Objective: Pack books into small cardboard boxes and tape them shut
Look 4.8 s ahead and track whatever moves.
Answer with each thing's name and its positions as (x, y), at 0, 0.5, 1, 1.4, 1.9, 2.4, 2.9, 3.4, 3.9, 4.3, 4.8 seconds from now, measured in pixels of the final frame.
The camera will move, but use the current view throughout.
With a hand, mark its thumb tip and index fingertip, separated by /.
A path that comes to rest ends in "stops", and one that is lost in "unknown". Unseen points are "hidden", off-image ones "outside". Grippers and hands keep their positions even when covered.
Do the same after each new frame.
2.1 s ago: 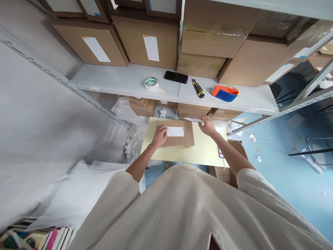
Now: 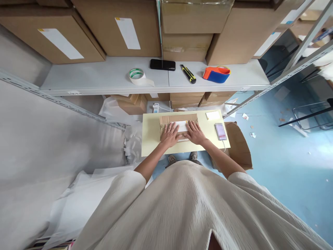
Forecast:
white adhesive label: (213, 115) (213, 115) (213, 115) (213, 115) (212, 113) (212, 112) (214, 112) (215, 111) (207, 114) (204, 115) (203, 115)
left hand: (180, 135)/(181, 126) (186, 127)/(185, 122) (213, 127)/(215, 123) (213, 130)/(214, 127) (213, 128)/(215, 125) (213, 119)/(213, 118) (212, 120)/(213, 118) (213, 117)/(214, 116) (202, 115)/(204, 116) (200, 115)/(202, 117) (199, 115)/(202, 117)
right hand: (184, 134)/(185, 124) (206, 123)/(203, 121) (214, 121)/(212, 116) (215, 119)/(211, 115) (217, 114)/(216, 110) (217, 111)/(217, 109) (219, 111)/(218, 112) (221, 111)/(219, 112) (212, 115)/(209, 113) (208, 119)/(204, 113) (208, 120)/(204, 113)

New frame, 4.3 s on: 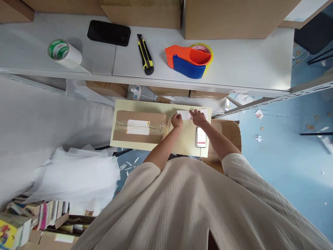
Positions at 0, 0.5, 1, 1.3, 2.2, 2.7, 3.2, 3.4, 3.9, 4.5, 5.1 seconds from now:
white adhesive label: (185, 115) (184, 115) (190, 115) (176, 115) (126, 134) (122, 133) (126, 133) (127, 133) (126, 132) (107, 126) (45, 146)
label backing paper: hidden hidden hidden hidden hidden hidden hidden hidden hidden (104, 136) (83, 129)
left hand: (179, 114)/(180, 118) (177, 115)/(179, 118) (183, 117)/(185, 118) (167, 119)/(168, 117) (115, 141)/(126, 135) (109, 142)/(120, 136) (114, 141)/(124, 136) (116, 141)/(125, 135) (115, 140)/(125, 136) (89, 127)/(91, 131) (25, 156)/(34, 159)
right hand: (191, 119)/(189, 111) (191, 121)/(190, 111) (195, 121)/(195, 110) (192, 120)/(193, 117) (108, 145)/(122, 140) (105, 145)/(117, 140) (107, 145)/(119, 141) (109, 144)/(120, 141) (109, 144)/(119, 141) (103, 136)/(116, 133) (82, 127)/(87, 128)

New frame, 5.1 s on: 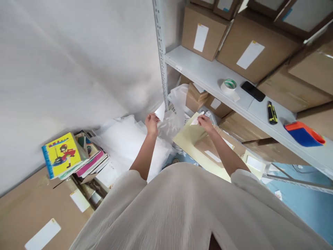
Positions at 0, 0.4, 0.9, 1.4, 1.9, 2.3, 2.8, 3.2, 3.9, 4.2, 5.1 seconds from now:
small taped cardboard box: (221, 147) (221, 147) (221, 147) (221, 147) (221, 147) (221, 147) (221, 145) (221, 145) (221, 144) (224, 151) outside
white adhesive label: (160, 112) (159, 117) (177, 120) (204, 124) (228, 132) (225, 142) (222, 143) (222, 143) (222, 143) (227, 146) outside
label backing paper: (195, 119) (174, 115) hidden hidden hidden hidden hidden hidden hidden hidden hidden
left hand: (155, 111)/(154, 116) (156, 116)/(156, 119) (173, 115)/(172, 118) (199, 121)/(197, 120) (220, 130)/(217, 126) (217, 139)/(220, 131) (215, 140)/(219, 136) (214, 145)/(221, 142) (205, 140)/(208, 131) (211, 140)/(213, 133) (306, 215)/(311, 213)
right hand: (197, 118)/(198, 120) (179, 118)/(176, 114) (178, 126)/(181, 122) (211, 127)/(211, 128) (239, 138)/(238, 143) (232, 149)/(232, 152) (228, 151)/(228, 150) (220, 152)/(223, 145) (229, 158)/(238, 153) (237, 162)/(243, 158) outside

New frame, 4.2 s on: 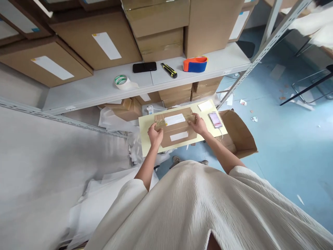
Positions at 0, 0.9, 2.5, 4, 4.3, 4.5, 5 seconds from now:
small taped cardboard box: (175, 125) (267, 114) (233, 136) (226, 148) (226, 147) (226, 147) (220, 137)
white adhesive label: (175, 119) (270, 109) (234, 135) (226, 147) (226, 147) (226, 147) (220, 137)
left hand: (161, 129)/(158, 122) (244, 108)/(245, 103) (224, 136)/(226, 132) (219, 148)/(220, 148) (219, 147)/(221, 148) (220, 147)/(221, 148) (219, 146)/(221, 145)
right hand: (189, 122)/(192, 115) (282, 123)/(285, 121) (233, 146)/(234, 146) (227, 155)/(230, 158) unknown

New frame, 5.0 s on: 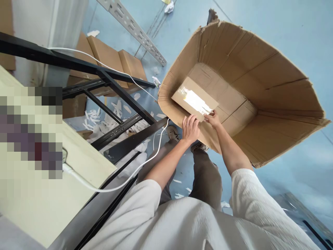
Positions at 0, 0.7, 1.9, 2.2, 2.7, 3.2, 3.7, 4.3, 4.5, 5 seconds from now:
left hand: (196, 126)/(200, 121) (204, 142)/(212, 129) outside outside outside outside outside outside outside outside
right hand: (203, 115)/(208, 110) (219, 130)/(221, 127) unknown

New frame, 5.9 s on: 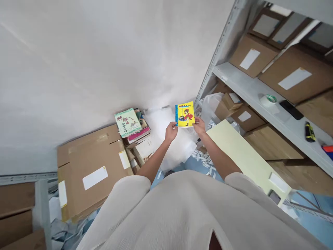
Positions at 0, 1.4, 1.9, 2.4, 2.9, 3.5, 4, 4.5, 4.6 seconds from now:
yellow children's book: (185, 115) (239, 145) (238, 145) (237, 146) (237, 146) (241, 142) (232, 136) (228, 135) (228, 135)
left hand: (176, 128)/(177, 124) (228, 146)/(229, 146) (231, 146)/(232, 146) (228, 148)/(229, 147) (228, 149)/(229, 147) (237, 144)/(238, 144) (225, 136)/(226, 134) (220, 138)/(221, 136) (220, 139)/(221, 137)
right hand: (191, 123)/(193, 117) (236, 157)/(238, 155) (238, 154)/(239, 154) unknown

